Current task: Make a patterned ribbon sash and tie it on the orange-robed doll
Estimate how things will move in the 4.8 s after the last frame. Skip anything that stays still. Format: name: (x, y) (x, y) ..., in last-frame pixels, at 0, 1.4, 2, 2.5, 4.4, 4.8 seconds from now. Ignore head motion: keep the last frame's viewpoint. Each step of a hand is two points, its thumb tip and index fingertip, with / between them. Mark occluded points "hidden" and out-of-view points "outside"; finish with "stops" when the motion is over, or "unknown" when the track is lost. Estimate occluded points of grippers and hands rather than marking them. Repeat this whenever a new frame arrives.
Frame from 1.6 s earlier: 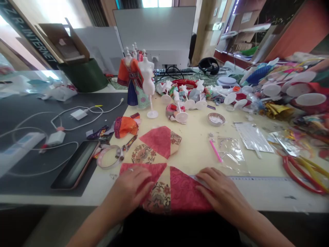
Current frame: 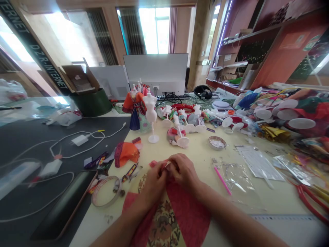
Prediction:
large red and floral fabric piece: (167, 213) (163, 201) (164, 198) (159, 198) (222, 208) (203, 214)
left hand: (168, 167)/(171, 161) (156, 162)/(161, 155) (155, 161)/(156, 153) (151, 159)/(152, 152) (172, 183)/(174, 188) (187, 200)/(183, 207)
right hand: (172, 162)/(168, 163) (179, 175)/(179, 170) (190, 147)/(188, 148) (179, 162)/(182, 164) (266, 171)/(264, 158) (183, 223)/(186, 207)

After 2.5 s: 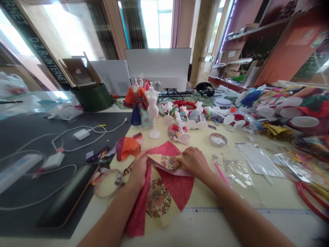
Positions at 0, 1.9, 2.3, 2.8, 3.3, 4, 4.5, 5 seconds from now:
large red and floral fabric piece: (160, 191) (223, 201) (204, 205) (220, 215) (220, 188) (183, 165) stops
small red and floral fabric piece: (167, 149) (167, 149) (167, 149) (167, 149) (152, 166) (157, 177) (164, 184) (165, 201)
left hand: (153, 153)/(153, 147) (173, 176)/(175, 182) (188, 192)/(184, 199) (177, 202)/(179, 208) (143, 160)/(148, 154) (152, 184)/(156, 180) (150, 194)/(158, 190) (146, 215)/(152, 212)
right hand: (180, 157)/(183, 159) (268, 165)/(266, 153) (184, 214)/(187, 199) (236, 202)/(233, 210) (228, 162)/(229, 168) (176, 195)/(176, 183) (190, 175)/(186, 176) (183, 240)/(176, 218)

